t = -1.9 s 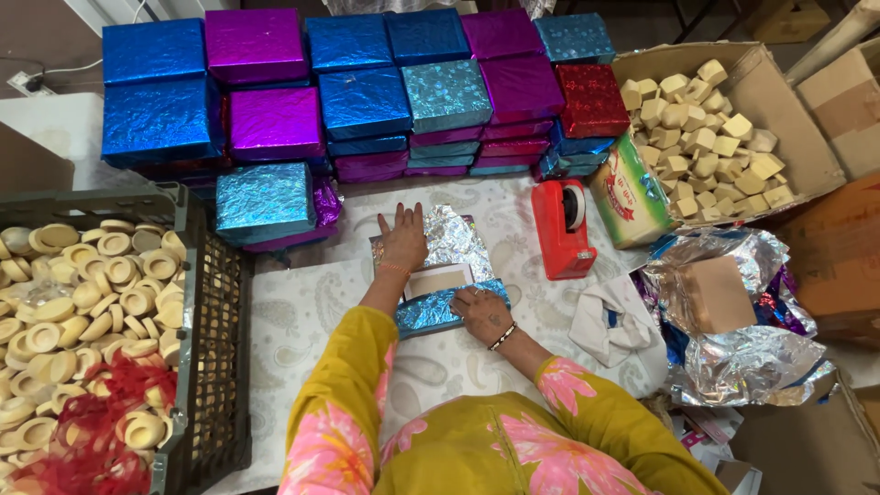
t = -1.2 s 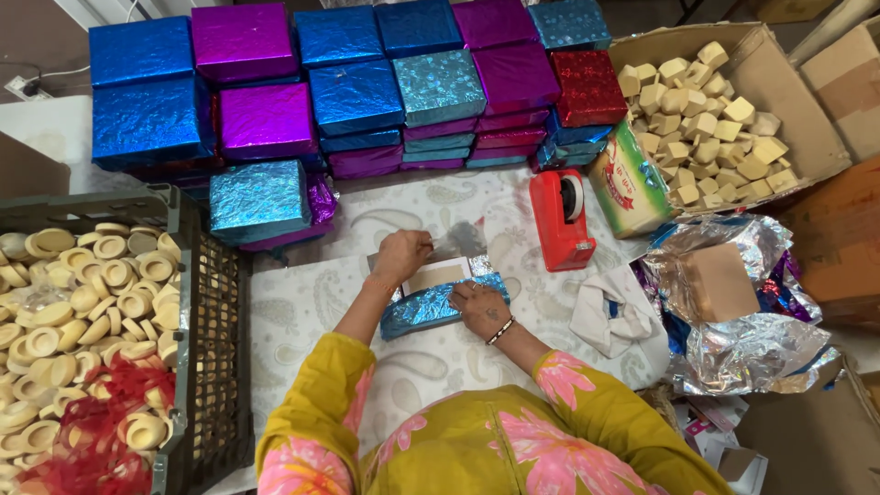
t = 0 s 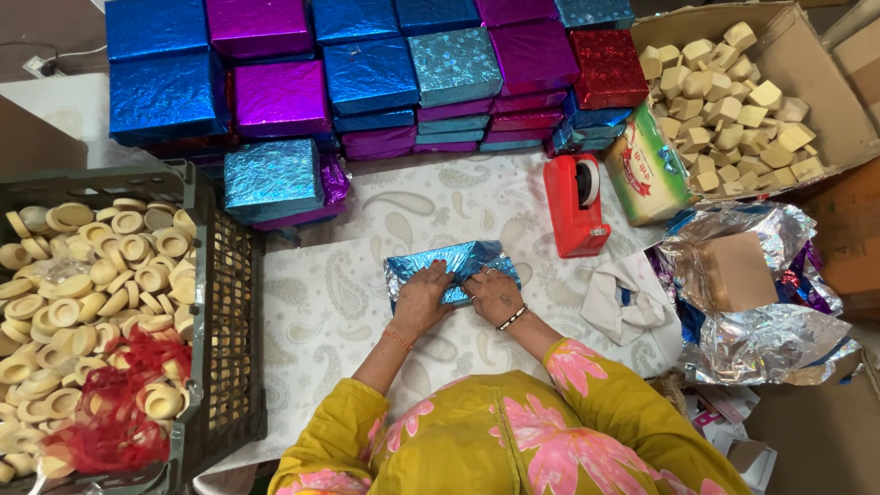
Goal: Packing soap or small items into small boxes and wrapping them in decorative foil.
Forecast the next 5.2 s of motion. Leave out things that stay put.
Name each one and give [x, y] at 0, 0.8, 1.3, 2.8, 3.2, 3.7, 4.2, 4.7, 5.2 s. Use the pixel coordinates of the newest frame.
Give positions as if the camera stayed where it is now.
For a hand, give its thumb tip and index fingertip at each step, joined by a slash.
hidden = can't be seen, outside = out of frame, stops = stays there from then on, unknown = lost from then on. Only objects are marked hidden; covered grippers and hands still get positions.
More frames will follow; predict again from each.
blue and silver foil wrapping sheet: [451, 276] [449, 275] [443, 270] [441, 257] stops
left hand: [450, 308]/[450, 274] [447, 277]/[448, 275] [452, 269]/[448, 253] [459, 332]/[453, 332] [457, 327]/[454, 327] [449, 285]/[448, 284] [426, 279]/[429, 264] [425, 270]/[427, 259] [453, 295]/[455, 279]
right hand: [465, 292]/[465, 287] [480, 294]/[477, 286] [475, 288]/[470, 266] [460, 301]/[452, 274] [458, 299]/[453, 272] [471, 300]/[471, 276] [473, 272]/[478, 266] [470, 270]/[478, 265] [491, 248]/[497, 247]

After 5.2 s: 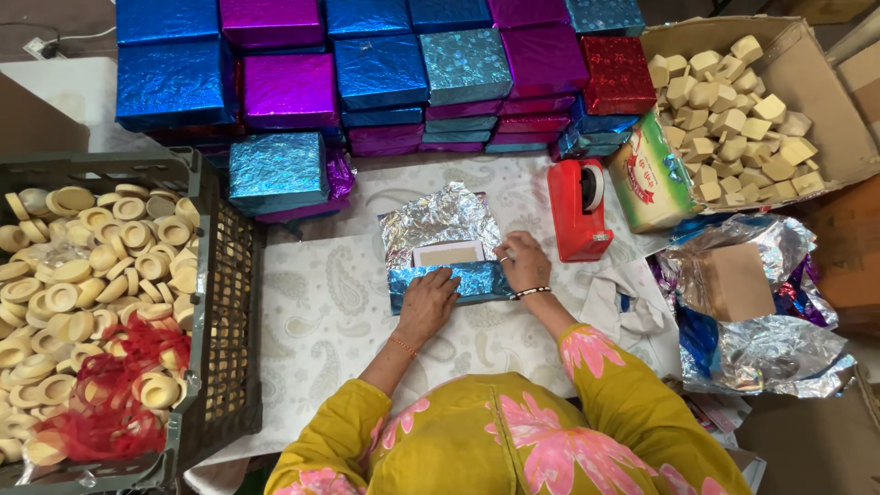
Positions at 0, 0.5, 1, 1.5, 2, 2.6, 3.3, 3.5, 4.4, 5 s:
blue and silver foil wrapping sheet: [444, 256] [445, 258] [445, 256] [448, 256] [451, 252] [453, 268] stops
left hand: [455, 297]/[458, 280] [457, 297]/[458, 281] [457, 295]/[458, 280] [454, 282]/[457, 268] [439, 220]/[418, 184] [445, 227]/[445, 222] [451, 277]/[449, 269] [453, 305]/[451, 258] [454, 303]/[455, 273] [453, 300]/[454, 279]
right hand: [495, 252]/[501, 251] [494, 276]/[505, 249] [504, 259]/[507, 249] [468, 293]/[461, 274] [470, 292]/[461, 276] [470, 293]/[462, 276] [463, 294]/[458, 279] [464, 294]/[462, 282] [502, 275]/[487, 263] [465, 306]/[458, 273]

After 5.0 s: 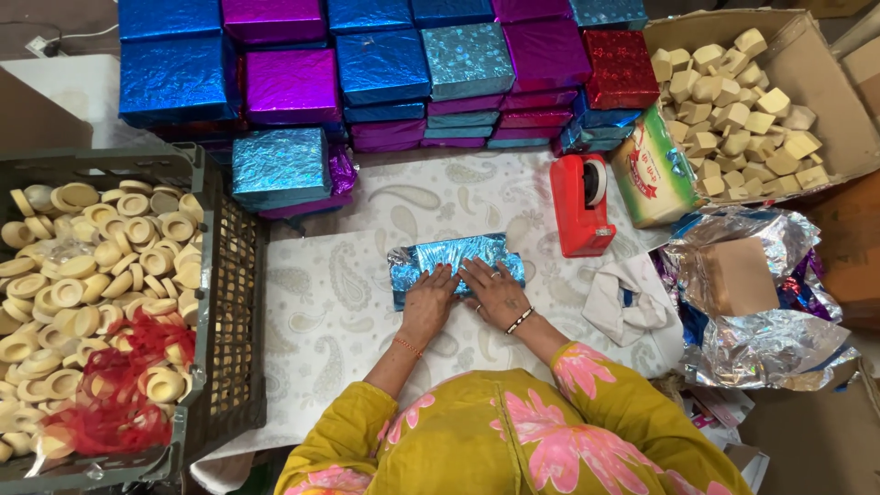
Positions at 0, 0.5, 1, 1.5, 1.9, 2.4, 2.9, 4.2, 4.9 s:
left hand: [455, 297]/[456, 276] [398, 265]/[414, 245] [384, 263]/[388, 261] [442, 292]/[444, 250] [442, 301]/[445, 291] [452, 298]/[448, 255] [455, 264]/[441, 230] [444, 293]/[452, 278] [441, 297]/[453, 281]
right hand: [467, 302]/[460, 269] [470, 300]/[459, 272] [470, 300]/[459, 273] [470, 300]/[459, 272] [471, 300]/[458, 272] [471, 300]/[458, 272] [470, 300]/[458, 272] [494, 286]/[492, 259] [485, 311]/[479, 282]

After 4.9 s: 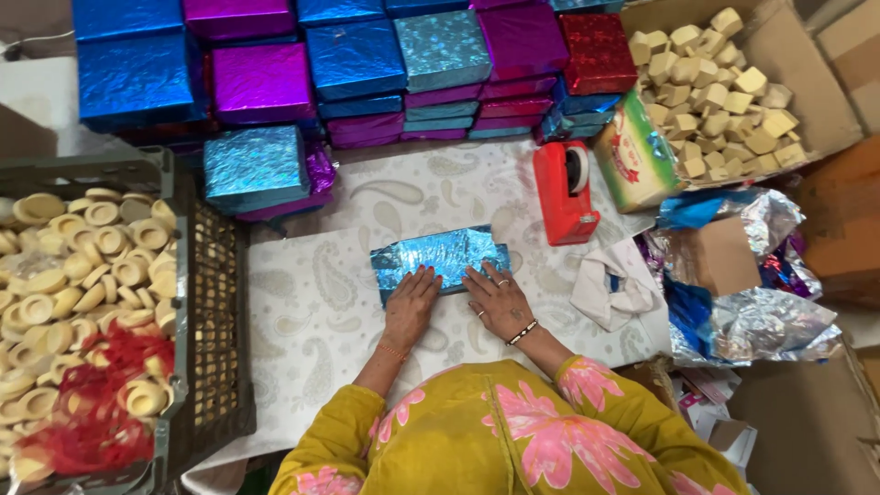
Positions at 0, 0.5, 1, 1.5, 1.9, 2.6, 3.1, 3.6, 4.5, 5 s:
right hand: [473, 305]/[465, 277] [534, 259]/[536, 245] [465, 294]/[454, 264] [503, 279]/[500, 257] [603, 207]/[605, 202] [584, 208]/[587, 211] [590, 203]/[588, 202] [589, 219]/[596, 210] [594, 233]/[595, 231] [588, 225]/[587, 231]

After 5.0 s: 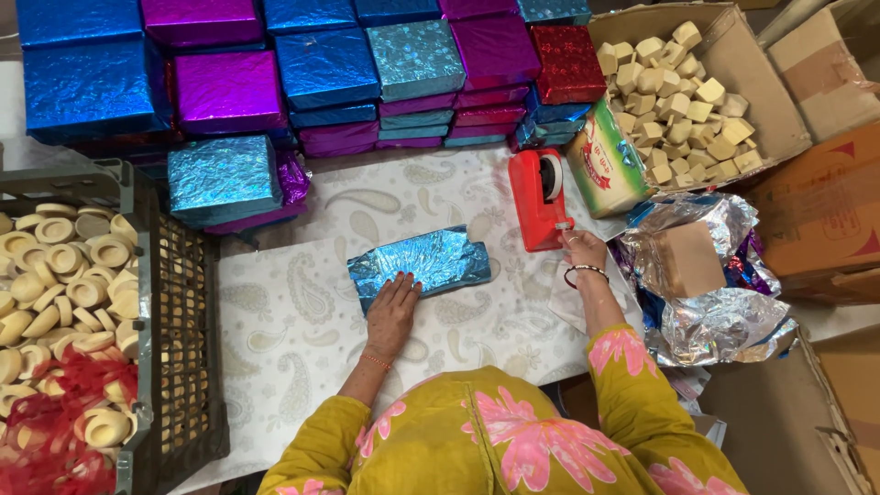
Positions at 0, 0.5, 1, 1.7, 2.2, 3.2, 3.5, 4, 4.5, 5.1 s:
piece of clear adhesive tape: [564, 227] [564, 229] [563, 231] [564, 233] [483, 265] [447, 280] [448, 283] hidden hidden hidden
left hand: [410, 299]/[418, 284] [409, 298]/[418, 283] [410, 298]/[418, 283] [409, 298]/[418, 283] [410, 298]/[419, 282] [408, 299]/[417, 281] [408, 299]/[417, 282] [409, 297]/[418, 281] [419, 294]/[415, 274] [403, 305]/[400, 282]
right hand: [565, 230]/[564, 236] [565, 232]/[564, 238] [563, 233]/[561, 241] [565, 232]/[564, 237] [489, 262]/[487, 263] [444, 279]/[456, 292] [446, 281]/[458, 298] [473, 283]/[480, 293] [435, 297]/[425, 276] [440, 309]/[418, 285]

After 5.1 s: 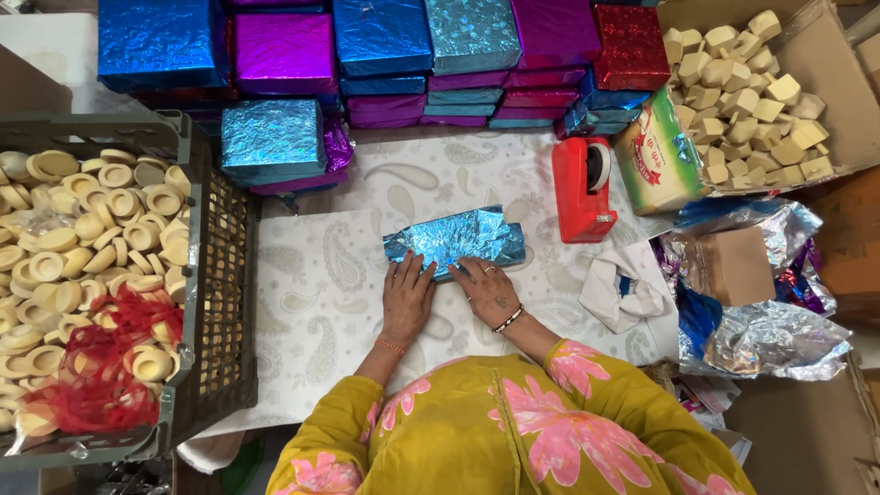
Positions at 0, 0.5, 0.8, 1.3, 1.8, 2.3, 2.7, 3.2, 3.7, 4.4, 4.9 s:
right hand: [469, 293]/[451, 266] [469, 292]/[450, 268] [468, 293]/[449, 268] [543, 248]/[543, 235] [625, 219]/[630, 213] [612, 214]/[615, 212] [608, 207]/[612, 207] [606, 206]/[605, 207] [611, 201]/[610, 200] [607, 213]/[615, 208] [605, 221]/[614, 218]

